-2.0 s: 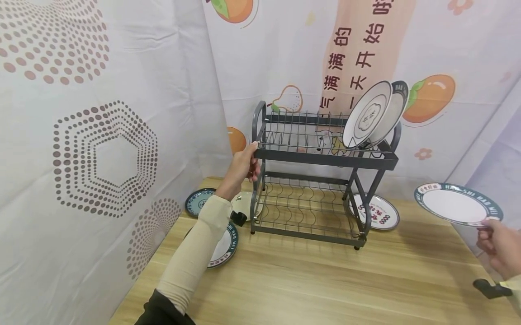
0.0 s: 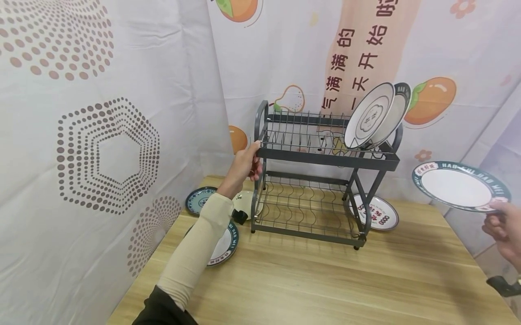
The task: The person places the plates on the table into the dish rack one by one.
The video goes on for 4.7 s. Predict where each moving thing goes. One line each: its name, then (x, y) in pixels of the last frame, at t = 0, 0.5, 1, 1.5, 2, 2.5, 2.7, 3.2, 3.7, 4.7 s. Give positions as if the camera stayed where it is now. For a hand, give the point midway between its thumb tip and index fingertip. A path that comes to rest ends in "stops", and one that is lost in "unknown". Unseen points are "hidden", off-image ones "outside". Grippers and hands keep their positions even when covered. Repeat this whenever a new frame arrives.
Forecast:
white plate with teal lettered rim: (461, 187) (467, 181) (470, 174) (477, 166) (476, 161) (478, 154) (479, 149) (476, 136) (472, 127) (441, 111)
right hand: (492, 206) (498, 202) (510, 195) outside outside outside outside outside outside (483, 126)

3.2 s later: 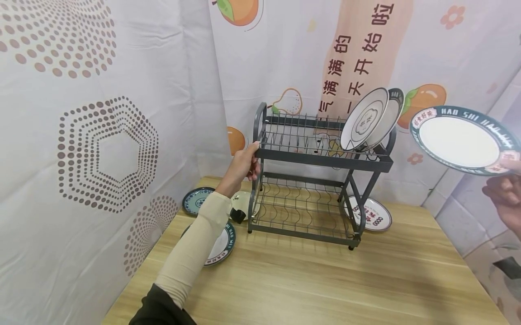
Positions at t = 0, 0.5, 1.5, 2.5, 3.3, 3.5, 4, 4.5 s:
white plate with teal lettered rim: (465, 140) (461, 131) (432, 115) (390, 107) (374, 106) (368, 110) (356, 113) (349, 116)
right hand: outside outside (470, 130) (424, 123) (406, 120) (398, 121) (377, 121) (368, 125)

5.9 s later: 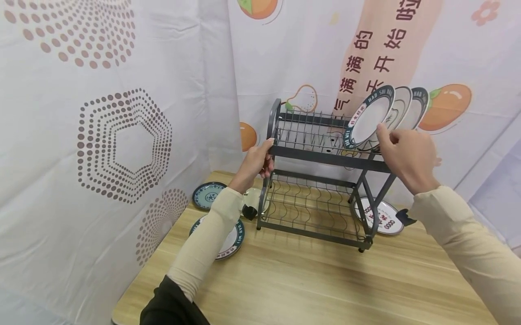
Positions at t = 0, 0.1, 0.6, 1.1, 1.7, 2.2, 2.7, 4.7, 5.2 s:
right hand: (390, 140) (393, 142) (407, 149) (428, 158) (435, 175) (427, 193) (419, 216) unknown

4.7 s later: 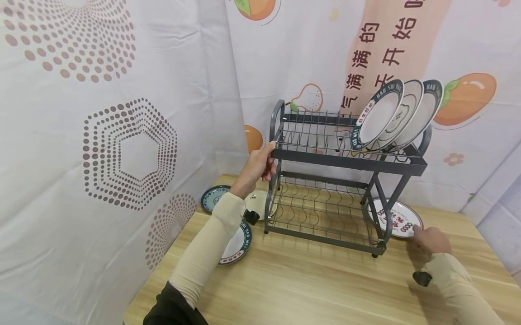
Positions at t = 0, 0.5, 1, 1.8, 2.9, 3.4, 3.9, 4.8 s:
white plate with red Chinese characters: (396, 218) (396, 219) (405, 219) (423, 221) (439, 209) (447, 207) (454, 199) (469, 188)

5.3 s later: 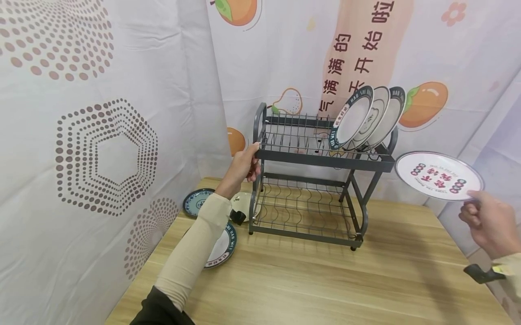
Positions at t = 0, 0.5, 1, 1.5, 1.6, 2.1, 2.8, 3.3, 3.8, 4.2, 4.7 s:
white plate with red Chinese characters: (439, 176) (449, 167) (459, 158) (467, 148) (468, 145) (466, 132) (446, 119) (429, 112) (407, 108) (390, 109) (369, 107)
right hand: (468, 194) (478, 185) (493, 177) (503, 165) (506, 163) (507, 151) (481, 132) (464, 125) (445, 124) (429, 122) (404, 114)

